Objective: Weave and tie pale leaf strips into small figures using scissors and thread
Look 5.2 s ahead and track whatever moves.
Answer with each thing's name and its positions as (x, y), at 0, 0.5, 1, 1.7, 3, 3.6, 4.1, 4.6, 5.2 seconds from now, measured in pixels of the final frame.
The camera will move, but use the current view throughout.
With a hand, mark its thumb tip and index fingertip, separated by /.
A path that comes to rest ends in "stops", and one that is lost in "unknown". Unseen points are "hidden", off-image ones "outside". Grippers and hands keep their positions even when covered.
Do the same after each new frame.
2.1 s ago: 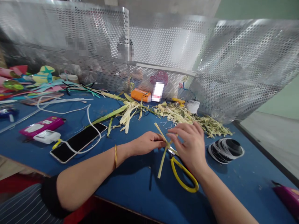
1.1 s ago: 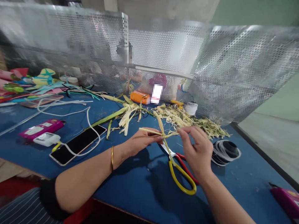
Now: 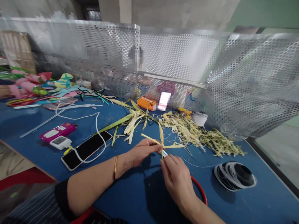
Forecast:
woven pale leaf strip figure: (163, 147) (166, 149) (169, 151) (167, 151) (167, 160) (167, 164) (164, 155) (165, 152) (165, 153)
left hand: (166, 147)/(163, 151) (169, 151)/(168, 151) (170, 154)/(172, 154) (168, 151)/(169, 146) (171, 158)/(171, 164) (172, 179)/(163, 184) (163, 156)/(166, 161) (166, 155)/(169, 156) (169, 158)/(170, 152)
right hand: (163, 160)/(163, 170) (172, 149)/(168, 156) (172, 148)/(168, 152) (170, 155)/(169, 157) (171, 151)/(172, 156) (163, 159)/(166, 165) (168, 161)/(165, 164) (168, 161)/(165, 161) (160, 172)/(154, 168)

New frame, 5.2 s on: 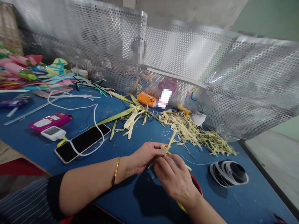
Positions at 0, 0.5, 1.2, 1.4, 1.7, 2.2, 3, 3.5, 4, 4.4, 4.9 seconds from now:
woven pale leaf strip figure: (166, 149) (166, 150) (166, 149) (164, 148) (161, 144) (166, 149) (165, 147) (166, 150) (165, 151) (166, 151) (165, 158)
left hand: (170, 154)/(171, 149) (170, 155)/(171, 152) (171, 152)/(171, 147) (168, 149)/(168, 144) (167, 145)/(164, 145) (167, 152)/(169, 152) (166, 150)/(165, 146) (167, 154)/(162, 148) (167, 156)/(163, 150) (167, 155)/(165, 150) (168, 164)/(167, 161)
right hand: (161, 167)/(154, 163) (159, 165)/(154, 162) (169, 149)/(171, 155) (168, 149)/(169, 156) (171, 155)/(164, 150) (173, 151)/(170, 155) (175, 149)/(171, 151) (168, 152)/(168, 155) (167, 152)/(170, 152) (167, 152)/(170, 151) (165, 153)/(168, 156)

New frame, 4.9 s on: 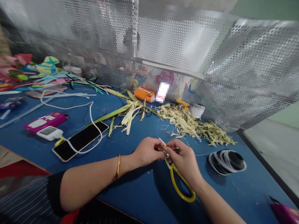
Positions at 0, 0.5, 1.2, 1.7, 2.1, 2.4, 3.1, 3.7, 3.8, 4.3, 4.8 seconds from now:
woven pale leaf strip figure: (164, 151) (167, 162) (169, 163) (167, 150) (162, 143) (163, 140) (164, 141) (161, 140) stops
left hand: (166, 156)/(166, 154) (167, 167)/(166, 169) (174, 170)/(168, 172) (172, 153)/(167, 157) (168, 142)/(166, 147) (166, 146)/(165, 146) (169, 146)/(165, 143) (165, 142)/(165, 141) (165, 142)/(164, 143) (165, 143)/(165, 141) (163, 132)/(163, 140)
right hand: (164, 146)/(166, 149) (169, 145)/(171, 150) (168, 144)/(169, 149) (169, 141)/(171, 147) (175, 143)/(173, 138) (161, 155)/(154, 149) (164, 156)/(158, 160) (167, 155)/(162, 149) (170, 147)/(169, 142) (164, 153)/(165, 163) (174, 138)/(164, 146)

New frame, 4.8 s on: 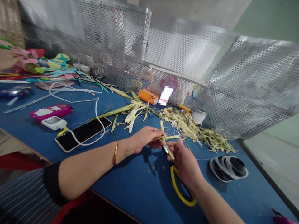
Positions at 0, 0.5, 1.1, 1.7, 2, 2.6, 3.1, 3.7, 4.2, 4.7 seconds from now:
woven pale leaf strip figure: (164, 138) (167, 150) (170, 155) (165, 140) (166, 141) (166, 144) (168, 153) (168, 153) (172, 153) (168, 138)
left hand: (166, 132)/(166, 139) (172, 152)/(165, 157) (173, 162)/(173, 164) (167, 131)/(168, 143) (170, 144)/(169, 145) (171, 138)/(165, 149) (173, 153)/(171, 157) (173, 153)/(166, 160) (173, 157)/(168, 164) (170, 141)/(170, 135)
right hand: (177, 137)/(166, 146) (174, 140)/(174, 147) (171, 146)/(173, 154) (182, 139)/(178, 144) (169, 146)/(171, 157) (177, 138)/(174, 149) (174, 141)/(174, 146) (174, 142)/(171, 143) (174, 143)/(176, 151) (163, 147)/(162, 157)

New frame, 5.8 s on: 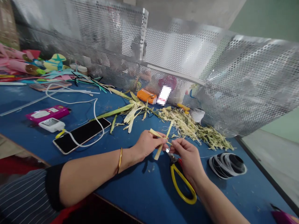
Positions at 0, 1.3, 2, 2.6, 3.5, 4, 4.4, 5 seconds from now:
left hand: (168, 140)/(167, 138) (172, 141)/(169, 141) (166, 137)/(167, 136) (167, 142)/(168, 142) (169, 143)/(174, 147) (169, 143)/(172, 140) (171, 145)/(175, 143) (169, 143)/(170, 141)
right hand: (172, 140)/(173, 146) (179, 141)/(173, 141) (168, 146)/(169, 154) (172, 144)/(171, 146) (172, 149)/(170, 150) (168, 151)/(163, 147) (172, 146)/(170, 149) (170, 143)/(170, 148)

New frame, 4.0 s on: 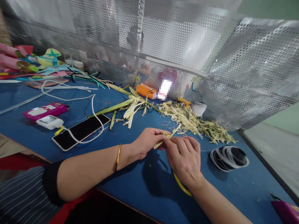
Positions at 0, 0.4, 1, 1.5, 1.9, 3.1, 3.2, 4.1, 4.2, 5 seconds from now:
left hand: (169, 138)/(172, 135) (171, 140)/(175, 138) (169, 137)/(170, 136) (169, 139)/(172, 140) (167, 143)/(171, 146) (169, 134)/(168, 136) (168, 134)/(169, 135) (172, 140)/(174, 137) (173, 141)/(175, 138) (170, 139)/(166, 134)
right hand: (168, 146)/(163, 142) (172, 141)/(170, 144) (171, 138)/(171, 143) (170, 140)/(169, 143) (170, 139)/(175, 146) (176, 140)/(170, 141) (173, 142)/(169, 143) (172, 135)/(174, 139) (172, 135)/(175, 141) (175, 135)/(174, 136)

